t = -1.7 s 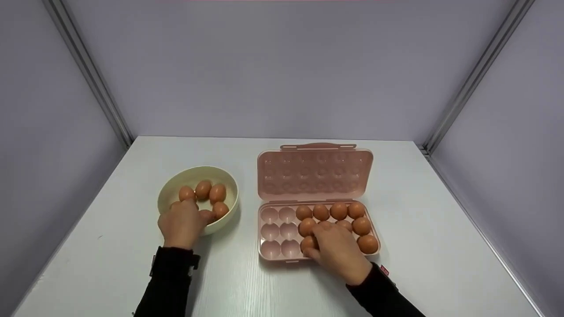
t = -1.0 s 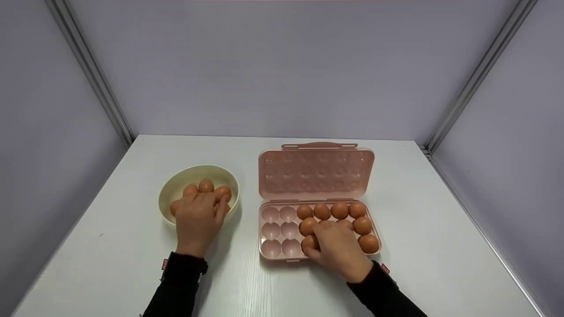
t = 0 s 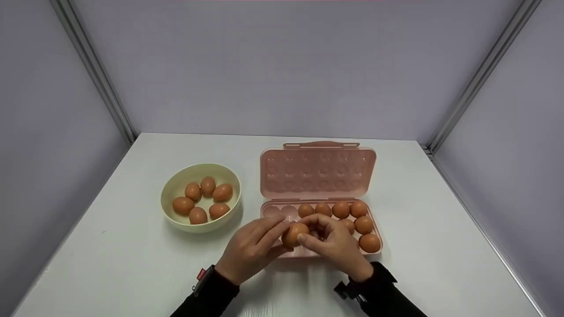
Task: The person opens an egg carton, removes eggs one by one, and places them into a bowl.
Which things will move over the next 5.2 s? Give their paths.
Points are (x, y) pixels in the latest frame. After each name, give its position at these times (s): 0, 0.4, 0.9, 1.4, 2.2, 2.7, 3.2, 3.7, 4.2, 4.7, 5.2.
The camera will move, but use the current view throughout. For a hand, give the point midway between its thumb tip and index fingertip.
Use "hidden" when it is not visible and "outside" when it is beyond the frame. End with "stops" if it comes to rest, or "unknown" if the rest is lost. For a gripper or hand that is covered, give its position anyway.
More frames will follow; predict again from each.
brown egg: (295, 234) (296, 236) (282, 225) (232, 194) hidden hidden hidden hidden (212, 215) stops
left hand: (289, 234) (296, 240) (283, 226) (235, 194) (214, 212) (217, 213) (225, 207) (237, 211) (253, 221) (266, 231) (275, 234)
right hand: (297, 231) (294, 235) (297, 232) (295, 238) (294, 238) (296, 234) (304, 227) (308, 228) (307, 228) (307, 229) (307, 219)

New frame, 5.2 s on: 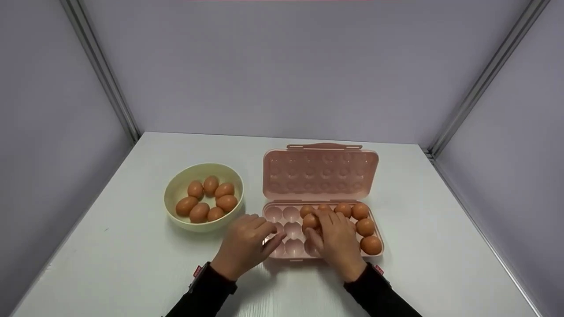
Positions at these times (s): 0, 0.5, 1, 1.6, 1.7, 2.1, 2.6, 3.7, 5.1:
brown egg: (310, 222) (298, 230) (297, 235) (293, 234) (290, 234) (245, 203) (216, 201) (213, 206) (198, 208)
left hand: (277, 235) (296, 243) (299, 243) (293, 238) (290, 235) (247, 201) (217, 195) (216, 204) (205, 214)
right hand: (309, 220) (296, 230) (293, 235) (292, 234) (293, 234) (304, 226) (305, 225) (305, 225) (316, 215)

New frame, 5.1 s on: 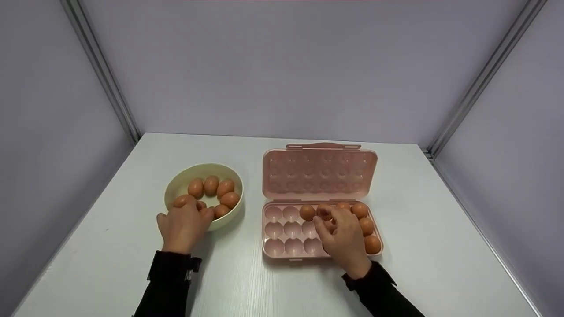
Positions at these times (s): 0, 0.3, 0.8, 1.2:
left hand: (204, 214) (209, 215) (219, 201) (238, 204)

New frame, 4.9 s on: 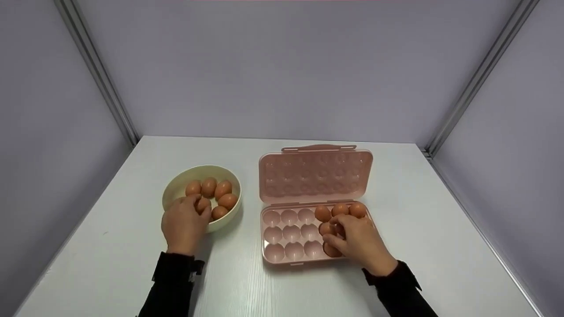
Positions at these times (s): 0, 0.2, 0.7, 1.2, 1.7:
left hand: (201, 204) (203, 204) (209, 200) (212, 203) (231, 204)

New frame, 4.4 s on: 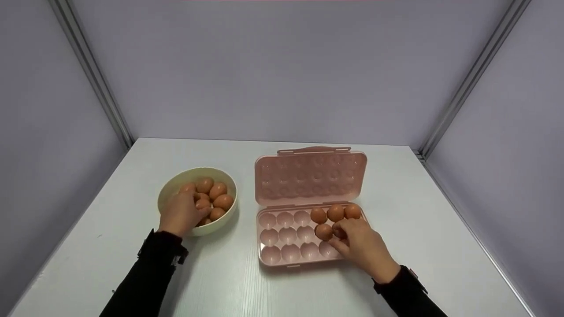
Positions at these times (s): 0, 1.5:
left hand: (203, 199) (248, 226)

